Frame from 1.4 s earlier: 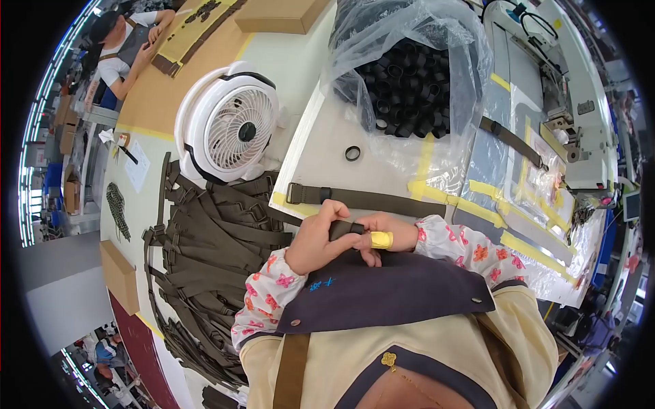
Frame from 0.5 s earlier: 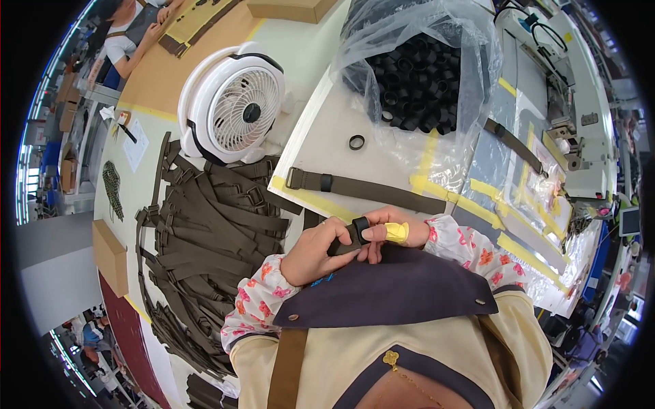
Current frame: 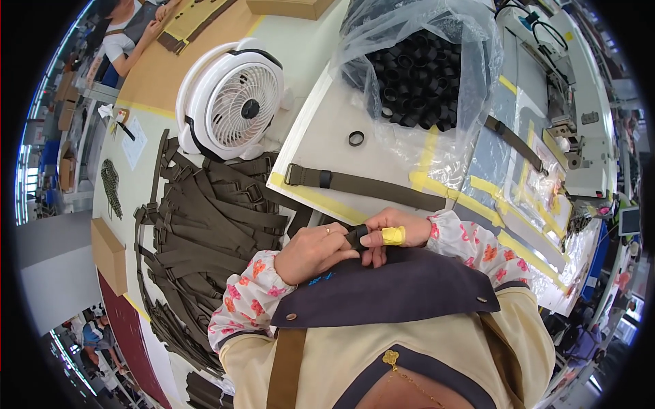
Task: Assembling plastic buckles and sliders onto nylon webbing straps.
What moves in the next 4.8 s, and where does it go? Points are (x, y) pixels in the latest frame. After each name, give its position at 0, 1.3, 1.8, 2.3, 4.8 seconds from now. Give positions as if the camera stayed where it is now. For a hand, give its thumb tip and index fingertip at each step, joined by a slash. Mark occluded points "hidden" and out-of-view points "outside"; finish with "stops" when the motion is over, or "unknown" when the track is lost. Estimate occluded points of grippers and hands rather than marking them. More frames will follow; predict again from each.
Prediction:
olive webbing strap with buckle: (348, 241) (335, 155) stops
black keeper loop: (359, 235) hidden hidden (360, 176) hidden
black keeper loop: (356, 138) (363, 138) (326, 185) (329, 224) (355, 171)
left hand: (352, 254)/(342, 247) (364, 192)/(371, 171) (324, 186)/(323, 188) (319, 221)/(317, 219) (345, 197)/(350, 184)
right hand: (362, 241)/(368, 250) (371, 134)/(371, 130) (340, 184)/(337, 179) (341, 229)/(347, 222) (418, 107)/(429, 107)

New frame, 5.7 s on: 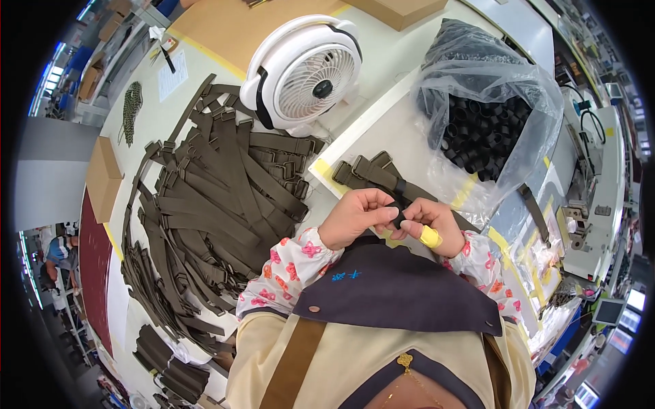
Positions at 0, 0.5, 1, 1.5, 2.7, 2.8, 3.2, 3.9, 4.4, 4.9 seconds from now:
black keeper loop: (397, 215) (397, 217) (384, 232) (380, 238) (390, 212) (390, 221) (353, 212) hidden hidden hidden
olive webbing strap with buckle: hidden hidden hidden (200, 169) (383, 201) (378, 222) (393, 217) (420, 215) (380, 183) (380, 183)
black keeper loop: hidden hidden hidden hidden hidden hidden hidden hidden (438, 173) (408, 204)
left hand: (393, 212)/(394, 207) (386, 222)/(383, 218) (304, 209)/(308, 194) (206, 166)/(199, 165) (374, 228)/(376, 215) (382, 238)/(382, 217) (365, 220)/(357, 204) (375, 201)/(397, 188) (399, 200)/(404, 183) (397, 210)/(400, 207)
right hand: (404, 224)/(405, 223) (404, 214)/(409, 210) (385, 232)/(387, 222) (380, 239)/(378, 225) (397, 216)/(401, 210) (389, 228)/(390, 218) (432, 225)/(427, 225) (470, 180)/(467, 166) (442, 169)/(444, 166) (411, 206)/(414, 199)

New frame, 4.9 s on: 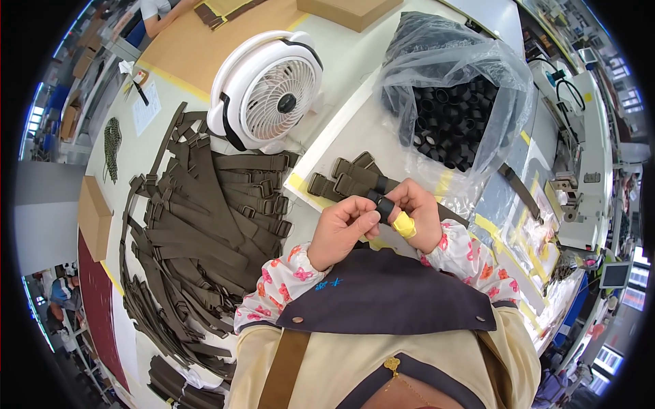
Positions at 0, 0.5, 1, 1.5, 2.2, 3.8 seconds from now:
black keeper loop: (383, 207) (395, 201) (381, 220) (366, 251) (365, 244) (346, 257)
olive webbing strap with buckle: hidden hidden (212, 185) (212, 185) (154, 185) (369, 258)
left hand: (372, 215)/(375, 211) (320, 217)/(320, 206) (238, 239)/(226, 219) (226, 234)/(237, 213) (123, 196)/(119, 185) (360, 265)/(350, 251)
right hand: (386, 208)/(388, 200) (387, 206)/(383, 194) (376, 227)/(374, 216) (363, 264)/(361, 247) (365, 254)/(364, 238) (387, 255)/(380, 249)

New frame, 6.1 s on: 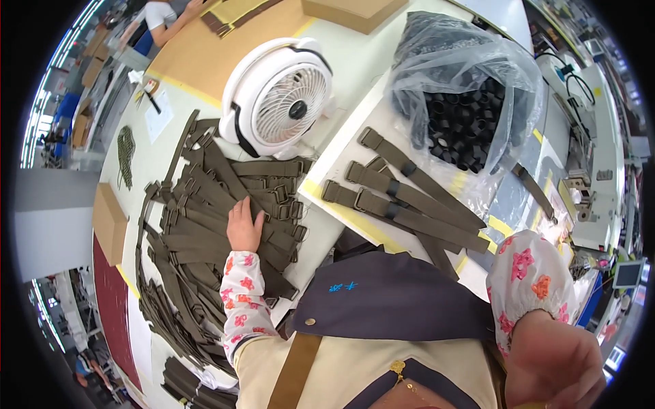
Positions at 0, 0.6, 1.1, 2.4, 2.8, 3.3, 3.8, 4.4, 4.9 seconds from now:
black keeper loop: hidden hidden (426, 174) (346, 235) (394, 183) (415, 198) stops
olive webbing strap with buckle: (229, 179) (189, 185) (266, 199) (377, 233) (441, 192) (390, 187) stops
left hand: (256, 213)/(247, 198) (182, 202)/(180, 207) (279, 191)/(269, 195) (362, 241)/(355, 228) (386, 201)/(401, 185) (390, 216)/(395, 207) (397, 215)/(399, 204) (386, 225)/(389, 221) (365, 227)/(368, 218)

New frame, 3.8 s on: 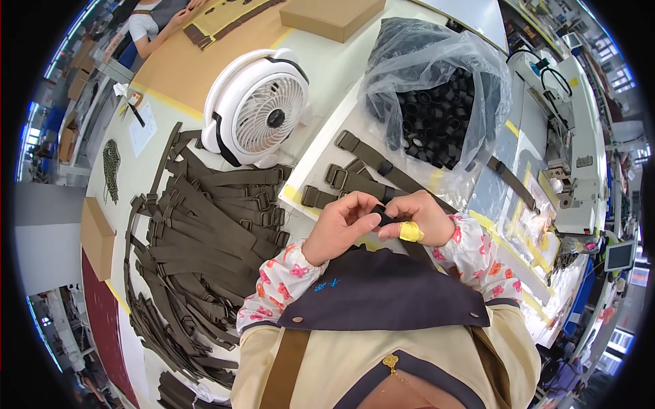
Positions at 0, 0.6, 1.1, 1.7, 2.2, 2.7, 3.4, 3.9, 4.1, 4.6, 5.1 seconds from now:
black keeper loop: (381, 216) (375, 218) (378, 209) (372, 218) (367, 217) (360, 222) (366, 200) (370, 188) (371, 185) (359, 181) (359, 181)
olive webbing strap with buckle: hidden hidden (214, 221) (201, 214) (194, 188) (349, 222) (406, 206) (407, 191) (409, 188) (399, 174) (399, 174)
left hand: (373, 212)/(375, 202) (363, 222)/(366, 219) (345, 227)/(347, 218) (229, 228)/(231, 217) (208, 196)/(192, 182) (342, 241)/(347, 231) (344, 213)/(339, 200) (360, 200)/(390, 188) (366, 205)/(398, 196) (374, 201)/(378, 193) (368, 208)/(372, 200)
right hand: (382, 235)/(395, 225) (383, 218)/(373, 209) (377, 208)/(373, 205) (372, 222)/(363, 211) (368, 220)/(359, 212) (365, 222)/(357, 221) (468, 207)/(465, 215) (435, 169)/(446, 164) (428, 140)/(439, 141) (430, 137)/(439, 132) (427, 130)/(431, 129)

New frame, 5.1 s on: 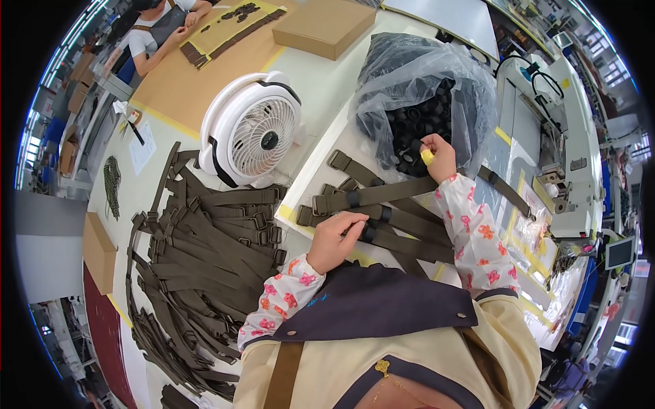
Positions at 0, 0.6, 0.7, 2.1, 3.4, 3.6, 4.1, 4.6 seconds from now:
black keeper loop: (425, 148) (370, 218) (369, 219) (340, 237) (346, 247) (346, 265) (308, 260) (363, 193)
olive webbing strap with buckle: hidden hidden hidden (304, 232) (334, 250) (336, 267) (342, 253) (394, 203)
left hand: (360, 224)/(364, 217) (365, 233)/(364, 224) (364, 233)/(363, 226) (288, 240)/(282, 243) (324, 262)/(326, 255) (328, 278)/(332, 270) (319, 267)/(308, 258) (363, 222)/(372, 201)
right hand: (416, 145)/(420, 143) (377, 217)/(374, 212) (376, 217)/(371, 210) (347, 234)/(338, 230) (347, 245)/(350, 242) (347, 258)/(347, 257) (381, 246)/(378, 242) (410, 219)/(415, 189)

